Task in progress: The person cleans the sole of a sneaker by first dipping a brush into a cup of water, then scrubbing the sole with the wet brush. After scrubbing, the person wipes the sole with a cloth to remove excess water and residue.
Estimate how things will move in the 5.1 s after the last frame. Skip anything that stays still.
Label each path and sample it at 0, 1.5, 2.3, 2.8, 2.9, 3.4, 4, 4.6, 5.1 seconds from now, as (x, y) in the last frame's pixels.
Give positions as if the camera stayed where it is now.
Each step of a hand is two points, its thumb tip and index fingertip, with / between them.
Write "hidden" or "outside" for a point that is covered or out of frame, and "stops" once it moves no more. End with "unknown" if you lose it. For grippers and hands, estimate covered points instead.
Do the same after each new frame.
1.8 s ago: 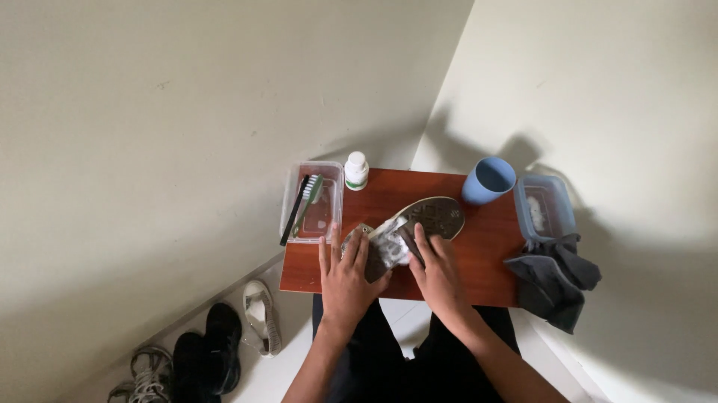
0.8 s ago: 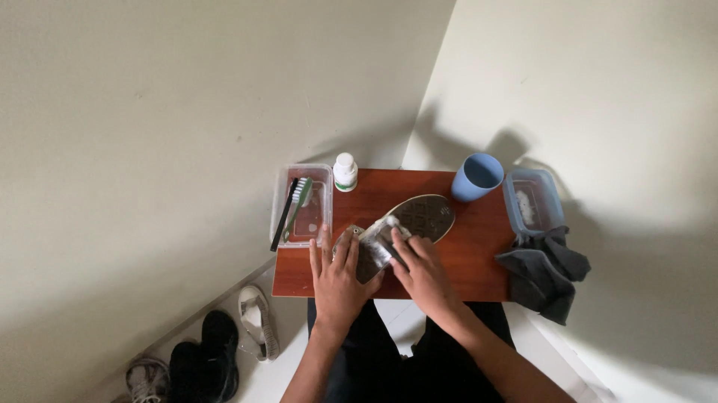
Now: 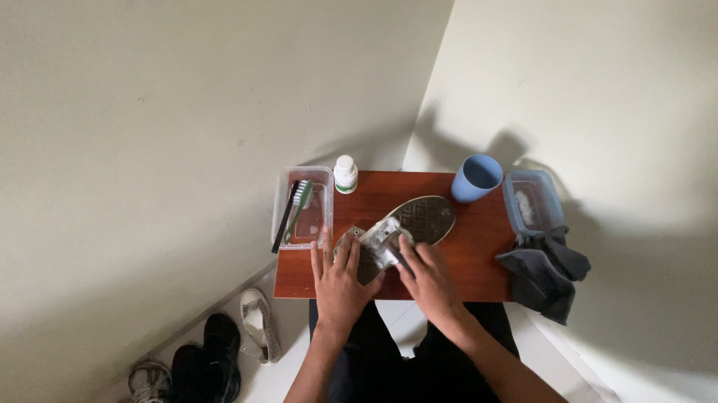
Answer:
dark wooden shoe brush: (397, 252) (398, 253) (422, 257) (426, 250) (426, 248) (399, 234) (427, 230) (408, 231) (390, 223)
left hand: (384, 269)/(357, 239) (381, 273)/(356, 237) (385, 283)/(364, 242) (407, 283)/(386, 242) (401, 286)/(383, 246) (389, 296)/(356, 254) (380, 276)/(358, 244) (386, 284)/(354, 251) (373, 288)/(339, 254)
right hand: (397, 268)/(401, 235) (398, 263)/(401, 234) (433, 252)/(420, 238) (440, 251)/(432, 231) (436, 252)/(429, 228) (402, 242)/(401, 221) (429, 238)/(428, 221) (412, 238)/(421, 212) (391, 231)/(400, 201)

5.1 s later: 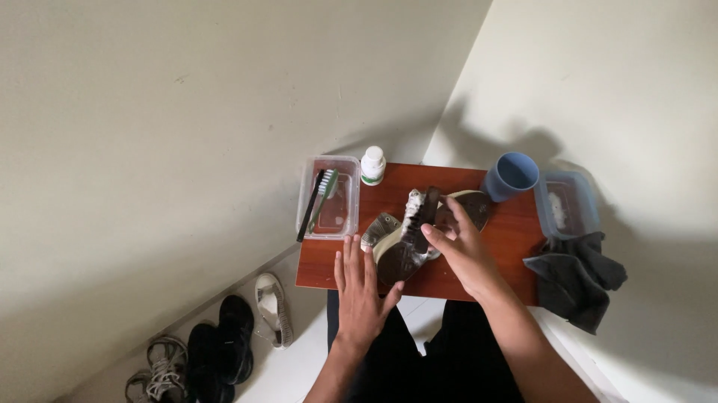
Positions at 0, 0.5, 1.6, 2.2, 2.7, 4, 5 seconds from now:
grey canvas sneaker with brown sole: (422, 238) (427, 236) (427, 236) (427, 236) (427, 236) (411, 249) (426, 232)
dark wooden shoe brush: (421, 217) (395, 212) (343, 198) (354, 200) stops
dark grey cloth: (576, 279) (576, 279) (576, 279) (576, 279) (581, 264) (440, 231) (453, 246)
left hand: (403, 283)/(371, 247) (382, 273)/(346, 238) (330, 243)/(315, 217) (515, 275)/(513, 246) (554, 277)/(561, 251) (416, 274)/(396, 231) (417, 281)/(389, 233)
right hand: (426, 226)/(434, 196) (395, 221)/(416, 188) (346, 203)/(356, 195) (536, 255)/(549, 235) (571, 281)/(594, 264) (432, 222)/(446, 203) (464, 231)/(454, 223)

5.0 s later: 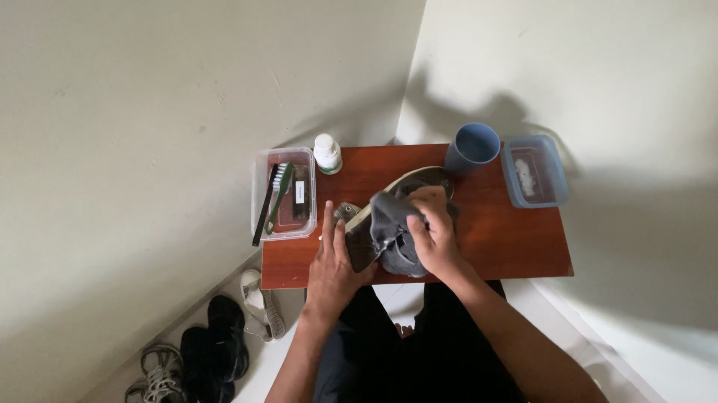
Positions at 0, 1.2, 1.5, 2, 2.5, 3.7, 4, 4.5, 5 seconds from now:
grey canvas sneaker with brown sole: (385, 216) (408, 196) (402, 196) (407, 196) (409, 196) (392, 213) (389, 208) stops
dark grey cloth: (404, 232) (387, 235) (388, 236) (384, 246) (380, 240) (432, 226) (406, 227) (429, 241) (401, 264)
left hand: (377, 269)/(342, 223) (372, 274)/(344, 221) (371, 270)/(345, 222) (369, 276)/(348, 219) (387, 286)/(345, 216) (380, 274)/(346, 215) (377, 272)/(348, 217) (378, 260)/(352, 212) (375, 255)/(350, 210)
right hand: (411, 216)/(402, 207) (358, 255)/(366, 212) (406, 260)/(379, 200) (377, 253)/(360, 210) (393, 265)/(346, 223) (445, 228)/(448, 200) (386, 250)/(390, 233) (418, 253)/(431, 231) (396, 283)/(393, 265)

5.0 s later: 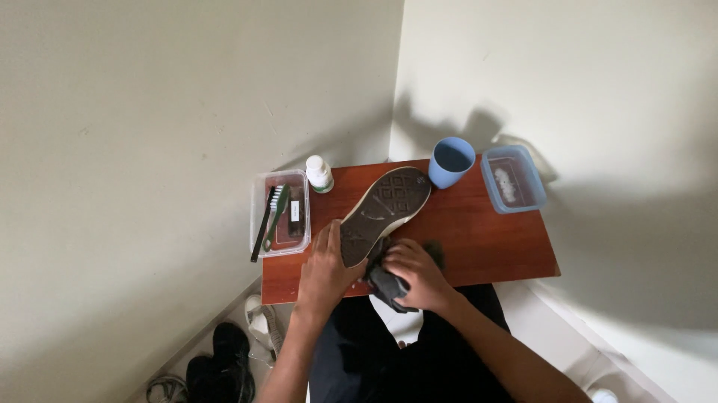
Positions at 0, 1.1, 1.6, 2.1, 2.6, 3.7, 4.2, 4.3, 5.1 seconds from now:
grey canvas sneaker with brown sole: (378, 215) (366, 230) (368, 223) (373, 224) (372, 226) (374, 227) (379, 230) (379, 229) (380, 223)
dark grey cloth: (395, 274) (370, 222) (400, 231) (374, 246) (391, 240) (398, 246) (418, 250) (423, 248) (435, 236)
left hand: (366, 263)/(341, 221) (364, 277)/(325, 247) (368, 272)/(318, 256) (365, 275)/(323, 247) (366, 282)/(331, 243) (368, 286)/(332, 240) (369, 290)/(336, 245) (368, 290)/(333, 243) (386, 276)/(365, 237)
right hand: (388, 290)/(384, 272) (366, 207)/(361, 204) (412, 223)/(415, 212) (382, 241)/(372, 227) (379, 234)/(373, 220) (379, 249)/(375, 238) (390, 255)/(385, 254) (405, 254)/(397, 254) (397, 274)/(403, 235)

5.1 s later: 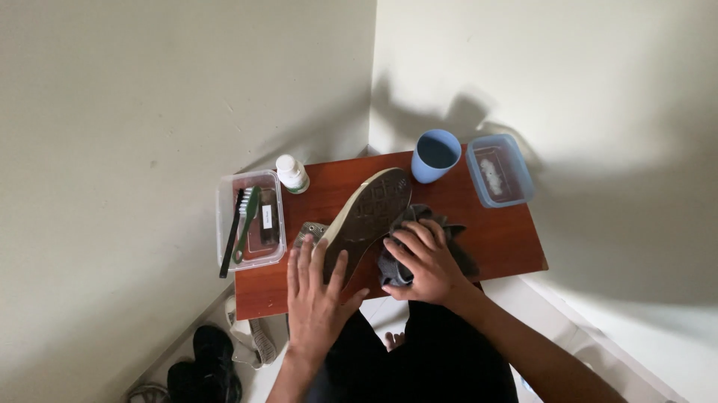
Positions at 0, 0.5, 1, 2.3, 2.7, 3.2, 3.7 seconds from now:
dark wooden shoe brush: (268, 217) (268, 217) (268, 217) (269, 226) (258, 232) (264, 238) (266, 234)
dark grey cloth: (421, 246) (461, 251) (488, 244) (458, 262) stops
left hand: (370, 288)/(344, 251) (443, 285)/(442, 255) (478, 291)/(477, 251) (254, 285)/(236, 272) (240, 283)/(222, 267) (257, 272)/(228, 255) (252, 275)/(221, 257)
right hand: (382, 286)/(386, 243) (441, 264)/(439, 252) (476, 254)/(473, 243) (270, 227)/(267, 226) (261, 227)/(245, 223) (248, 230)/(254, 228) (270, 220)/(266, 228)

